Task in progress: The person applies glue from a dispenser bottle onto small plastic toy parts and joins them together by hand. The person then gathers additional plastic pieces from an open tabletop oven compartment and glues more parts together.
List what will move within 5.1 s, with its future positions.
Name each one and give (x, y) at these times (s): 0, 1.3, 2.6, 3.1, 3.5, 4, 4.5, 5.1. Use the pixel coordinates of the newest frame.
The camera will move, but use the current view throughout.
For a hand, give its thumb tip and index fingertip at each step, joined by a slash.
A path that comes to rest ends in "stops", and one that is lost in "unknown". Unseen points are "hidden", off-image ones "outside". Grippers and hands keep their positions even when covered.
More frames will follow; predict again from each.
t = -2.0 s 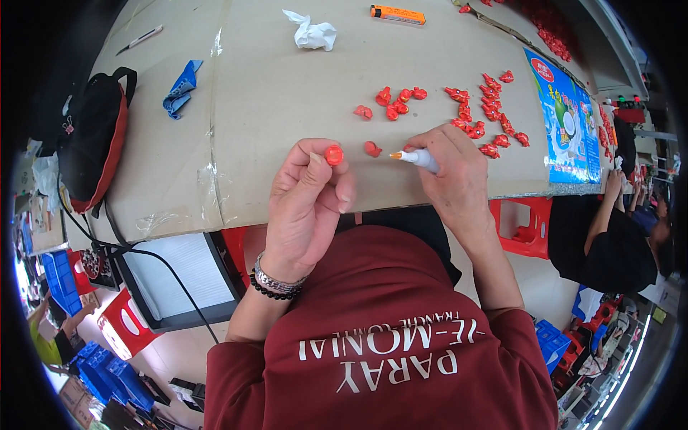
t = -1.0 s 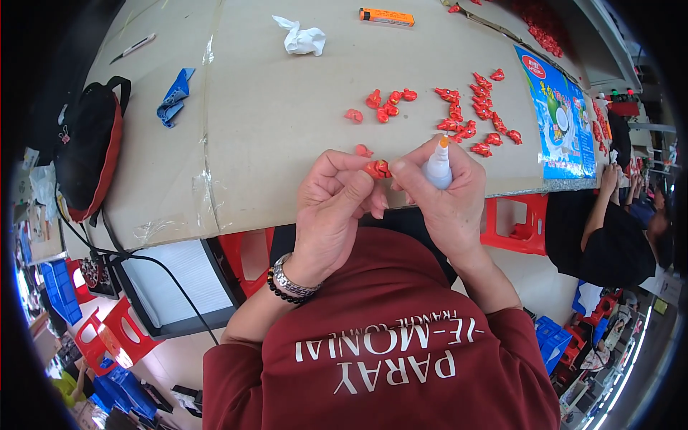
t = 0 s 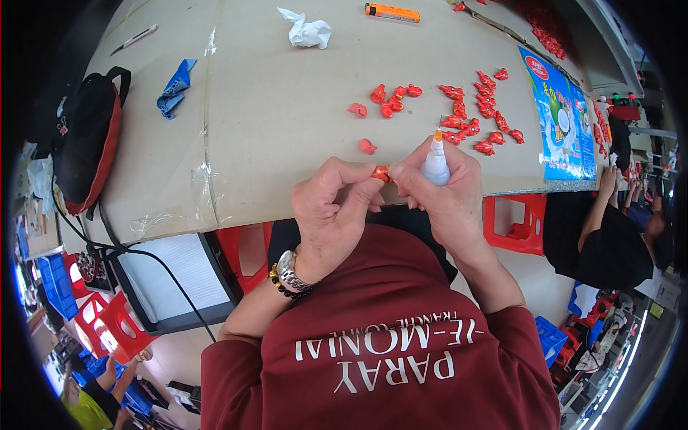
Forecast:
white glue bottle with orange nozzle: (436, 163) (432, 178) (428, 214) (427, 216) (433, 199) (440, 171) (435, 173) (433, 176)
right hand: (395, 169)/(402, 171) (393, 178)/(399, 172) (398, 197)/(406, 184) (399, 196)/(408, 185) (403, 183)/(411, 167) (394, 174)/(402, 159) (391, 176)/(395, 164) (391, 181)/(394, 168)

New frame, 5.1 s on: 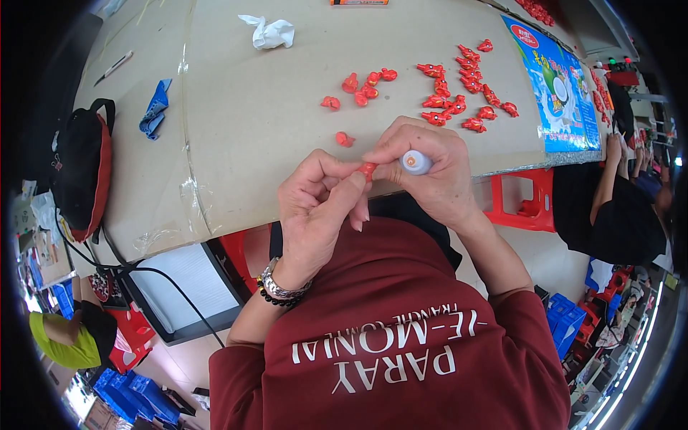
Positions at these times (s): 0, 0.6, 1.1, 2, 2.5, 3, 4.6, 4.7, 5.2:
white glue bottle with orange nozzle: (416, 162) (420, 182) (420, 158) (410, 148) (415, 153) (414, 151) (420, 176) stops
left hand: (357, 174)/(359, 173) (362, 179)/(362, 172) (347, 165)/(355, 177) (356, 183)/(355, 173) (361, 190)/(360, 175) (358, 183)/(359, 174) (357, 177)/(353, 159) (355, 176)/(354, 160) (360, 177)/(358, 169)
right hand: (372, 172)/(373, 159) (377, 175)/(377, 159) (374, 172)/(374, 154) (371, 168)/(377, 161) (372, 172)/(382, 164) (373, 173)/(376, 163) (377, 177)/(385, 163) stops

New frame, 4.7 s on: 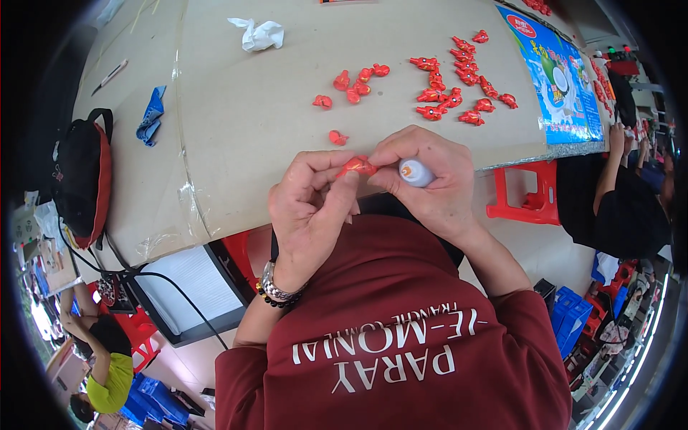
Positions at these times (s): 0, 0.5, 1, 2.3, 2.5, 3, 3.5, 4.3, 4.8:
white glue bottle with orange nozzle: (415, 172) (417, 171) (412, 172) (482, 97) (479, 102) (488, 114) (476, 123) (418, 161) (410, 171)
red plastic toy body piece: (342, 81) (342, 81) (342, 81) (342, 81) (342, 81) (344, 83) (337, 93) (333, 152) (338, 160)
left hand: (349, 174)/(348, 159) (354, 176)/(353, 168) (351, 174)/(350, 161) (357, 146)/(326, 107) (358, 145)/(321, 90) (320, 84)/(349, 77) (337, 96)/(339, 94) (313, 151)/(347, 141) (315, 152)/(350, 156)
right hand: (372, 175)/(380, 163) (369, 179)/(381, 163) (370, 180)/(376, 166) (456, 89)/(461, 81) (451, 95)/(455, 85) (457, 105)/(462, 96) (452, 130)/(463, 95) (412, 181)/(428, 155) (409, 183)/(417, 162)

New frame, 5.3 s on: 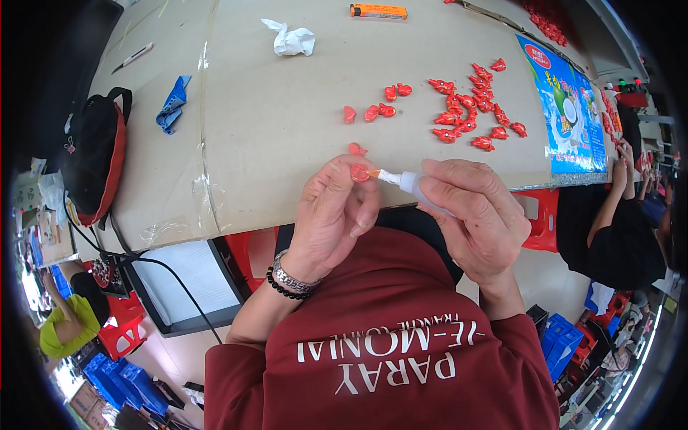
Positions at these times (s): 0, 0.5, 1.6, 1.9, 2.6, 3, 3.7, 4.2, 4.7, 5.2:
white glue bottle with orange nozzle: (424, 189) (432, 186) (432, 185) (432, 186) (432, 188) (432, 189) (431, 193) (437, 135) (377, 151) (412, 152)
red plastic toy body piece: (360, 172) (361, 168) (364, 170) (363, 171) (359, 172) (357, 173) (353, 172) (322, 168) (270, 169) (314, 168)
left hand: (341, 161)/(372, 171) (340, 161)/(370, 156) (347, 171)/(363, 158) (355, 176)/(361, 160) (362, 182)/(348, 160) (363, 180)/(345, 160) (360, 178)/(340, 159) (314, 182)/(321, 157) (262, 180)/(272, 153) (312, 176)/(308, 156)
right hand: (422, 200)/(432, 182) (426, 199)/(440, 180) (428, 196)/(440, 178) (429, 197)/(440, 180) (435, 193)/(442, 181) (436, 193)/(442, 183) (437, 199)/(441, 187) (412, 152)/(417, 121) (362, 157)/(373, 145) (375, 158)/(387, 150)

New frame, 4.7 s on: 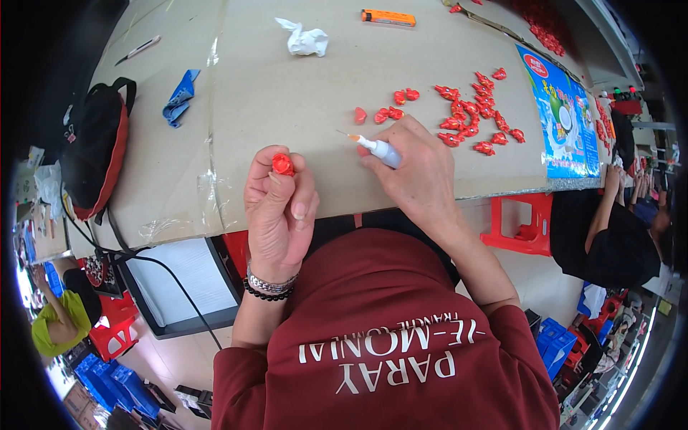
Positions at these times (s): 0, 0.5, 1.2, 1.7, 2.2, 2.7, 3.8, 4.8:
white glue bottle with orange nozzle: (384, 153) (420, 153) (428, 188) (438, 192) (447, 183) (447, 181) (439, 144) (443, 161)
red plastic toy body piece: (283, 164) (325, 166) (367, 177) (375, 174) (386, 173) (390, 170) stops
red plastic toy head piece: (362, 150) (377, 153) (376, 173) (381, 175) (391, 175) (396, 172) (400, 160) (403, 164)
left hand: (275, 175)/(284, 149) (323, 173)/(319, 155) (365, 183)/(360, 168) (375, 184)/(371, 167) (382, 182)/(380, 164) (387, 175)/(389, 162) (383, 169)/(387, 172) (386, 169)/(383, 169)
right hand: (369, 159)/(380, 147) (384, 159)/(396, 152) (388, 183)/(396, 170) (411, 184)/(404, 172) (415, 180)/(412, 169) (415, 177)/(413, 167) (397, 161)/(405, 155) (397, 169)/(409, 158)

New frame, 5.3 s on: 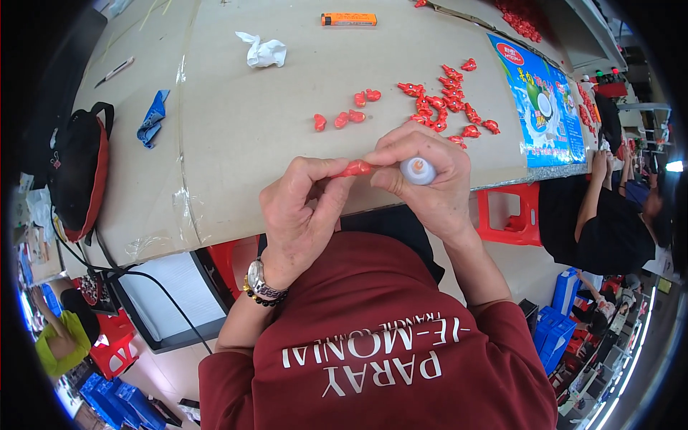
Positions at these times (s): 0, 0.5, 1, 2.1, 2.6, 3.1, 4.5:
white glue bottle with orange nozzle: (418, 170) (412, 184) (411, 188) (412, 188) (407, 189) (410, 170) hidden
red plastic toy body piece: (353, 169) (344, 171) (347, 174) (349, 177) (348, 177) (350, 155) (379, 118)
red plastic toy head piece: (367, 167) (360, 171) (360, 174) (363, 175) (358, 177) (358, 155) (388, 126)
left hand: (344, 176)/(342, 167) (346, 177)/(340, 162) (347, 179)/(348, 168) (354, 182)/(349, 168) (351, 180)/(346, 167) (354, 162)/(354, 147) (364, 142)/(370, 122)
right hand: (367, 179)/(374, 162) (369, 181)/(374, 168) (370, 186)/(377, 170) (370, 190)/(378, 170) (368, 181)/(378, 170) (377, 169)/(387, 150) unknown

